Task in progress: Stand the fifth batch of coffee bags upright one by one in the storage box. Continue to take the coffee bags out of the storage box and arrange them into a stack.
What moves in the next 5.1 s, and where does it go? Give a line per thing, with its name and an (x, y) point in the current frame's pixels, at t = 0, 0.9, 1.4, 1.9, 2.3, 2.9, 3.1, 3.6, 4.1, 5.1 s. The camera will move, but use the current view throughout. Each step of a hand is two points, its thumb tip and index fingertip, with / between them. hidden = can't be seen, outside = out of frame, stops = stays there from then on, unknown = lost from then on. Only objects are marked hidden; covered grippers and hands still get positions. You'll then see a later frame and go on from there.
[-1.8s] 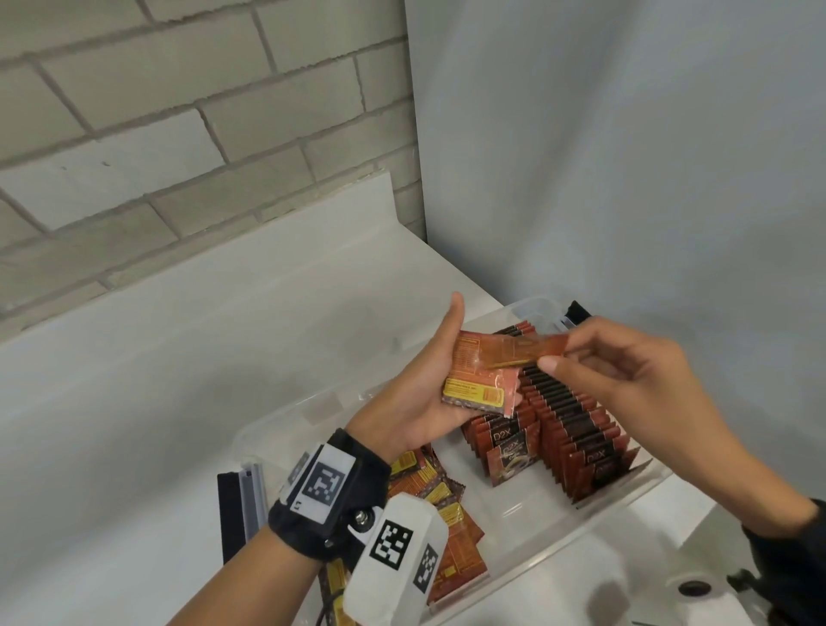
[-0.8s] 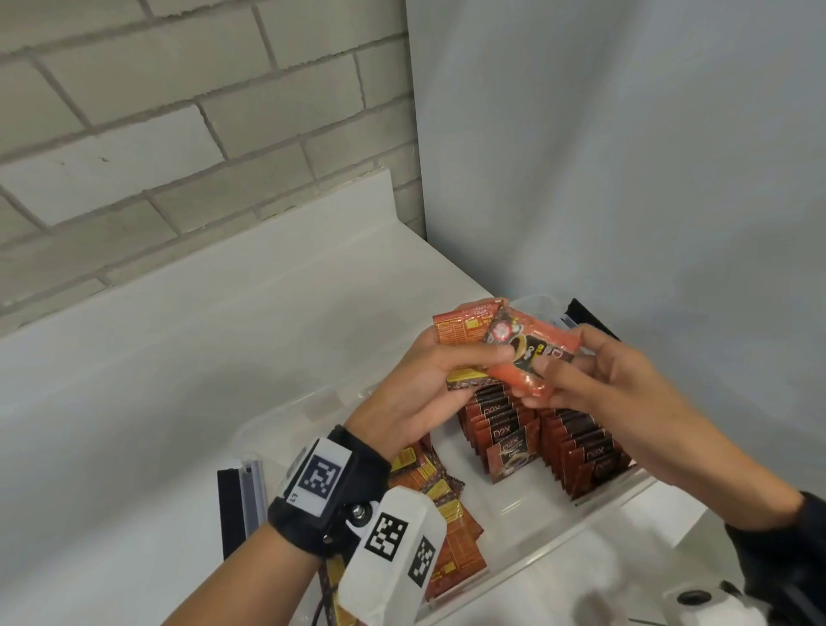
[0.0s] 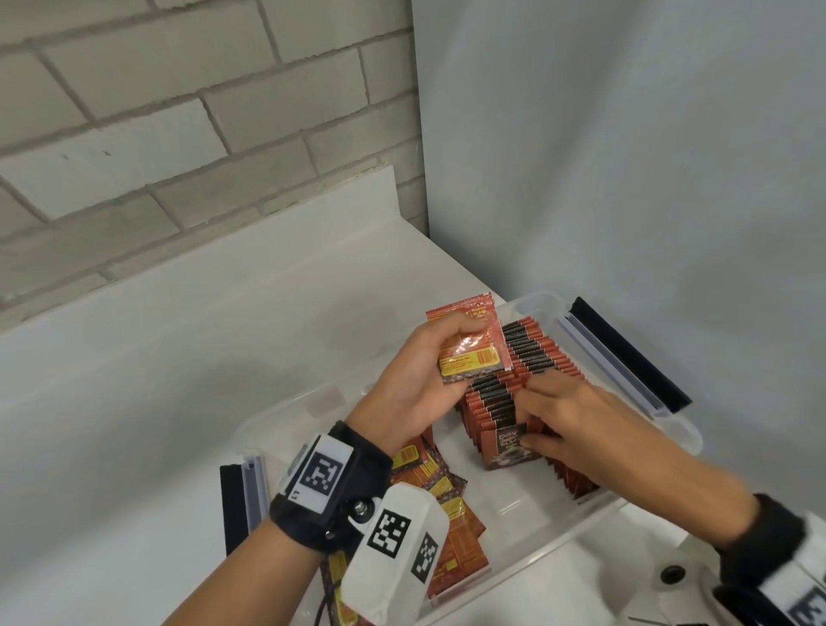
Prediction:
red black-coffee sachet: (469, 338) (474, 344) (489, 353) (542, 377) (533, 345) (520, 455) (516, 455) (502, 450) (503, 443) (512, 442)
left hand: (488, 320)/(497, 316) (492, 330)/(499, 318) (507, 338)/(518, 327) (526, 343)/(546, 357) (517, 361)/(524, 340) (484, 410)/(483, 412) (478, 409)/(479, 409) (457, 385)/(461, 388) (456, 452)/(495, 414) (449, 432)/(478, 413)
right hand: (526, 467)/(525, 442) (517, 440)/(512, 415) (513, 398)/(505, 369) (563, 354)/(540, 344) (561, 379)/(551, 351) (528, 481)/(527, 462) (538, 500)/(528, 470) (548, 482)/(518, 463) (538, 451)/(507, 449) (488, 485)/(478, 475)

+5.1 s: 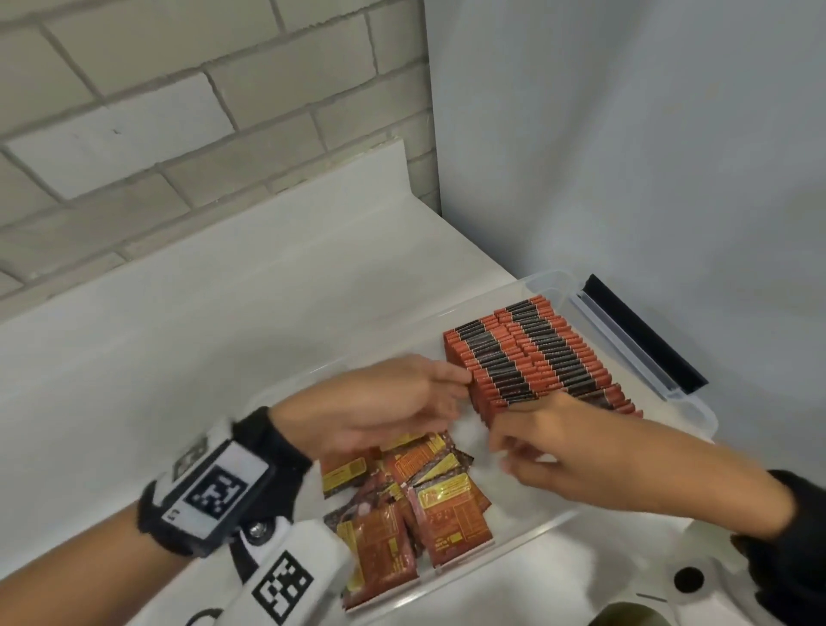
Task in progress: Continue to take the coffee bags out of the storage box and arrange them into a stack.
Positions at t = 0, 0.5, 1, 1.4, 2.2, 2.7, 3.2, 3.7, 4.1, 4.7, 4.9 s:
bunch of red coffee sachets: (407, 510) (395, 515) (391, 512) (365, 477) (523, 380) (516, 362) (500, 343) (497, 326) (492, 317) (507, 330) (507, 336)
left hand: (454, 410)/(483, 391) (372, 535)/(385, 475) (376, 536)/(373, 506) (343, 465)/(350, 459) (537, 371)/(554, 362) (530, 363)/(562, 336) (512, 351)/(524, 326) (491, 313)/(502, 299) (499, 322)/(501, 291) (500, 327)/(510, 313) (500, 324)/(514, 333)
right hand: (492, 462)/(483, 452) (439, 515)/(396, 424) (428, 515)/(414, 479) (410, 474)/(412, 473) (537, 370)/(532, 307) (552, 343)/(538, 298) (541, 357)/(527, 302) (551, 353)/(556, 302) (538, 358)/(538, 311) (567, 330)/(574, 291) (563, 334)/(567, 293)

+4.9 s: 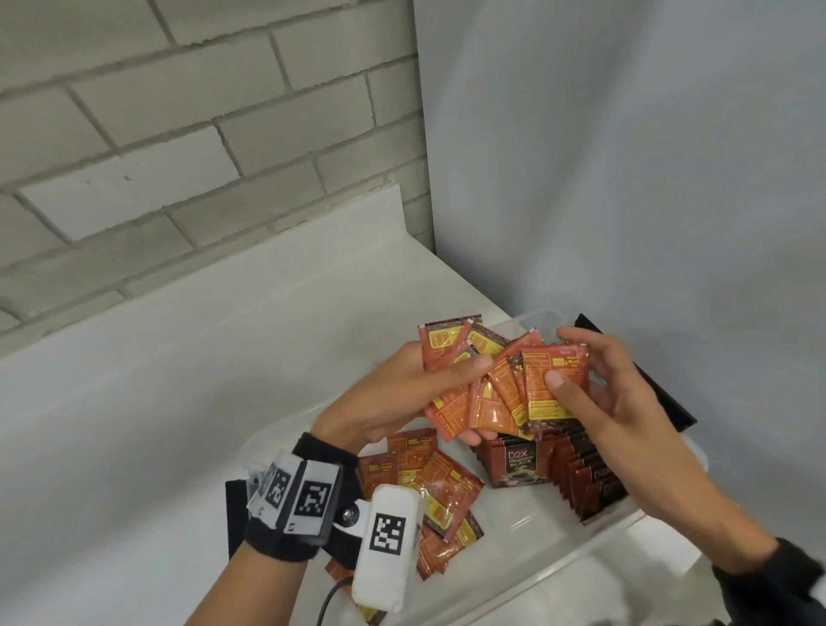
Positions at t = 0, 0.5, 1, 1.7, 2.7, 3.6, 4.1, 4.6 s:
bunch of red coffee sachets: (501, 377) (518, 380) (538, 378) (524, 407) (517, 370) (570, 409) (568, 434) (605, 401)
left hand: (494, 364)/(508, 372) (498, 371)/(517, 371) (512, 408)/(534, 382) (526, 394)/(502, 415) (550, 368)/(544, 340) (587, 481)/(614, 429) (572, 391)/(596, 405) (576, 435)/(567, 334)
right hand: (555, 374)/(557, 334) (575, 367)/(582, 321) (583, 361)/(593, 323) (551, 392)/(530, 344) (544, 366)/(533, 334) (535, 476)/(550, 358) (521, 481)/(538, 367) (564, 445)/(596, 336)

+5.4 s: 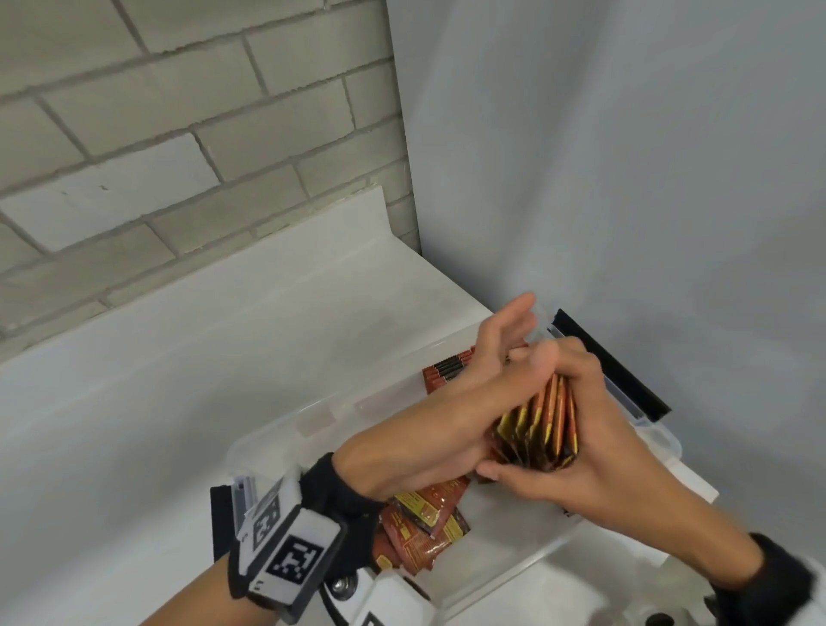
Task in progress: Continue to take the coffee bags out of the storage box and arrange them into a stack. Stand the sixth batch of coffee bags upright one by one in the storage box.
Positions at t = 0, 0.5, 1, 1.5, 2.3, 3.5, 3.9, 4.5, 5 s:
bunch of red coffee sachets: (537, 423) (546, 438) (514, 409) (468, 390) (449, 377) (439, 353) (438, 354) (441, 357) (466, 379)
red black-coffee sachet: hidden hidden (533, 414) (515, 383) (507, 372) (504, 465) stops
red black-coffee sachet: hidden hidden hidden hidden hidden (458, 348) (456, 349) (484, 359) (528, 391)
left hand: (562, 362)/(543, 281) (567, 416)/(590, 395) (533, 432)/(549, 353) (507, 362)/(519, 341) (498, 366)/(506, 328) (464, 328)/(473, 316) (462, 327)/(469, 316) (488, 346)/(483, 311) (505, 401)/(510, 346)
right hand: (487, 480)/(518, 352) (492, 482)/(505, 348) (491, 497)/(520, 305) (547, 392)/(533, 369) (548, 436)/(531, 359) (524, 487)/(514, 469) (516, 471)/(506, 454) (518, 394)/(519, 392) (548, 353)/(535, 346)

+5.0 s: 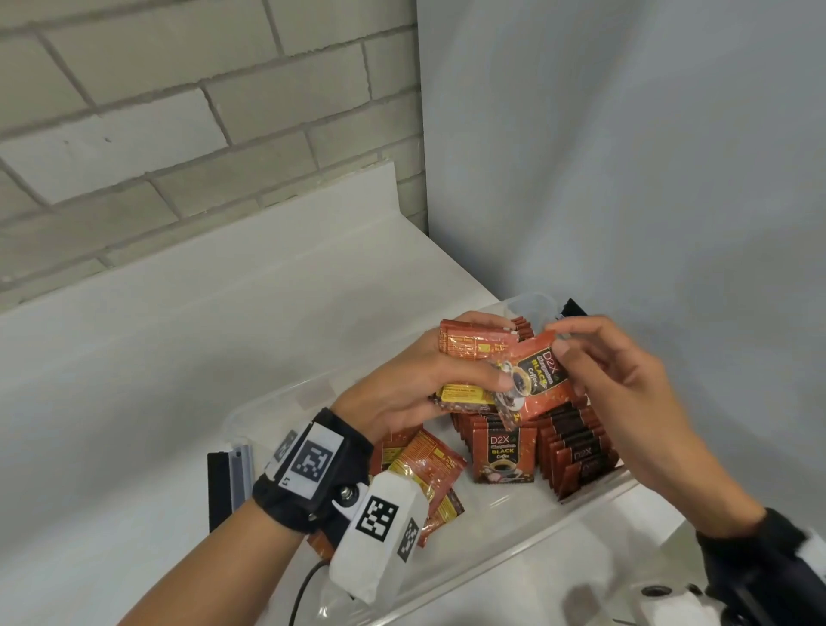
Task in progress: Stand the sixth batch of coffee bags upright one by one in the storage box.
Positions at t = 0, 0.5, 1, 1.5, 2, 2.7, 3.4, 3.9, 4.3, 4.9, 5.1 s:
bunch of red coffee sachets: (472, 361) (464, 358) (443, 329) (444, 330) (444, 331) (452, 345) (469, 362) (455, 341) (446, 328) stops
red black-coffee sachet: (536, 377) (525, 364) (501, 454) (493, 450) (497, 460) (507, 456) (507, 456) (507, 456) (507, 456) hidden hidden
red black-coffee sachet: hidden hidden (441, 332) (442, 332) (443, 334) (480, 352) (517, 381) (517, 369) (519, 341) (508, 457) (510, 460)
left hand: (511, 386)/(520, 331) (518, 376)/(523, 328) (470, 297)/(475, 289) (465, 297)/(473, 290) (462, 296)/(475, 290) (496, 340)/(497, 302) (498, 314)/(514, 340) (503, 342)/(508, 314) (493, 327)/(498, 299) (468, 301)/(478, 297) (465, 304)/(478, 297)
right hand: (559, 340)/(546, 333) (536, 373)/(530, 364) (516, 484)/(513, 466) (524, 483)/(489, 440) (520, 474)/(477, 468) (514, 393)/(506, 371) (550, 367)/(537, 362) (553, 353)/(533, 334) (524, 378)/(510, 351) (508, 444)/(522, 446) (511, 446)/(527, 443)

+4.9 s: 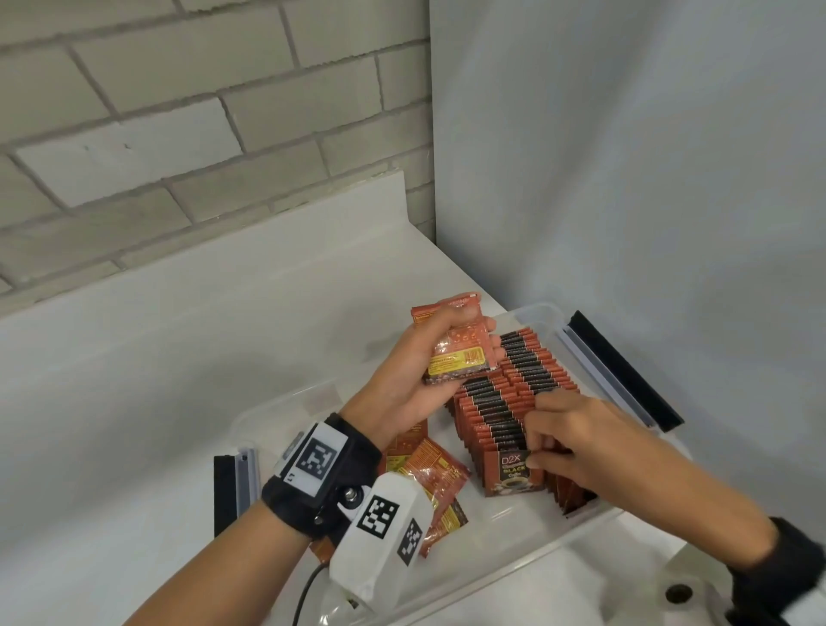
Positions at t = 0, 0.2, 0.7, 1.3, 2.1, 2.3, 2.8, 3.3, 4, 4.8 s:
bunch of red coffee sachets: (456, 338) (456, 338) (459, 345) (450, 343) (471, 376) (483, 373) (464, 345) (460, 342) (461, 343) (465, 353)
red black-coffee sachet: (458, 341) (459, 341) (462, 346) (486, 356) (517, 411) (524, 425) (531, 364) (525, 380) (517, 475) (519, 484)
left hand: (476, 311)/(486, 307) (473, 314)/(485, 308) (476, 322)/(488, 305) (506, 340)/(508, 311) (525, 353)/(540, 355) (525, 387)/(537, 358) (509, 338)/(508, 303) (493, 316)/(499, 316) (485, 313)/(494, 311) (489, 332)/(498, 306)
right hand: (513, 455)/(527, 457) (516, 457)/(533, 455) (523, 465)/(532, 458) (525, 407)/(521, 381) (577, 390)/(555, 382) (574, 386)/(551, 388) (532, 405)/(513, 381) (553, 388)/(554, 374) (530, 487)/(551, 478) (521, 468)/(553, 454)

